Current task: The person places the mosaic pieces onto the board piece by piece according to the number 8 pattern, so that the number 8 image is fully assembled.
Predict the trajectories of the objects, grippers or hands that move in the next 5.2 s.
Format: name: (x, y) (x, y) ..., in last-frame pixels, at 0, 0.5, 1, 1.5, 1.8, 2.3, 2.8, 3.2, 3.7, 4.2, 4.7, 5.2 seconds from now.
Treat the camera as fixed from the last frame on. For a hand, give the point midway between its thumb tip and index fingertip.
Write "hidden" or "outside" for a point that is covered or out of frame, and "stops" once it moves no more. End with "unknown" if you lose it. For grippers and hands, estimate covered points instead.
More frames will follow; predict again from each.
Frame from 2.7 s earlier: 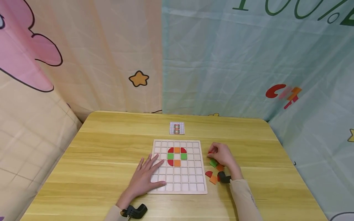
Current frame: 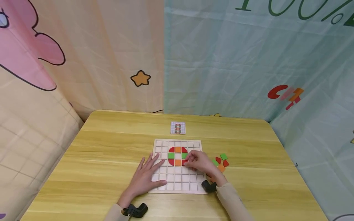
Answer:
red quarter-circle tile: (209, 174) (209, 174) (209, 174) (210, 167) (210, 167) (206, 162) (175, 166) (171, 169) stops
right hand: (185, 163) (211, 160) (208, 172) (207, 170) (208, 170) (201, 166) (172, 168) (169, 170) (169, 171) (170, 172) (170, 172) (180, 169)

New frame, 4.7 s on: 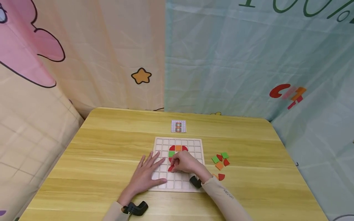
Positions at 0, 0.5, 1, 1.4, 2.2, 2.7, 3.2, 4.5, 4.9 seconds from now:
orange square tile: (219, 166) (219, 166) (219, 166) (219, 165) (219, 167) (202, 164) (180, 163) (178, 168) (178, 168)
right hand: (170, 170) (181, 168) (216, 164) (219, 169) (218, 169) (200, 167) (179, 167) (187, 170) (209, 176)

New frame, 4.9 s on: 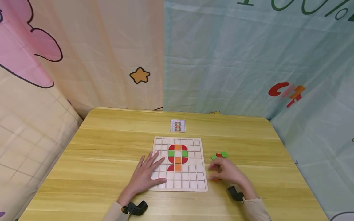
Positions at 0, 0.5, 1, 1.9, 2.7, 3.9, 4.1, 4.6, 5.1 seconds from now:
red quarter-circle tile: hidden (221, 175) (223, 176) (205, 162) (185, 165) (185, 168) stops
right hand: (209, 175) (217, 178) (218, 178) (201, 166) (185, 167) (184, 173) (186, 173) (209, 162) (213, 160)

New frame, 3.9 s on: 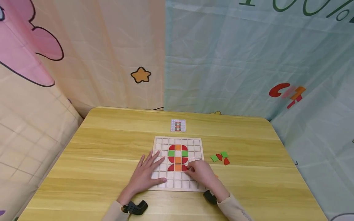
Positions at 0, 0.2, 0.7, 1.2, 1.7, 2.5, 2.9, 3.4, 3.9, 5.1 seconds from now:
green square tile: (215, 158) (215, 158) (215, 159) (215, 159) (211, 162) (179, 176) (172, 175) stops
right hand: (184, 173) (186, 173) (209, 162) (213, 160) (212, 165) (180, 177) (172, 177) (170, 176) (172, 179) (220, 161)

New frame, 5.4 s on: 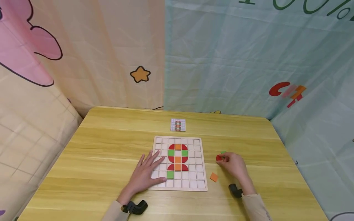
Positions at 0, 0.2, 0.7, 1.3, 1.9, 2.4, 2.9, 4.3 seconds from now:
red quarter-circle tile: (218, 158) (215, 160) (213, 161) (180, 183) (170, 182) stops
right hand: (218, 161) (214, 162) (214, 164) (180, 184) (168, 184) (168, 185) (175, 183) (211, 178)

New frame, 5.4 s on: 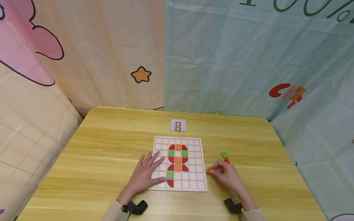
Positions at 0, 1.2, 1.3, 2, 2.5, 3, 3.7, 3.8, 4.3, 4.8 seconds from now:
orange square tile: (210, 171) (177, 184) stops
right hand: (209, 174) (176, 186) (177, 186) (210, 167) (227, 164) (227, 164) (224, 168) (224, 168) (224, 167) (221, 167)

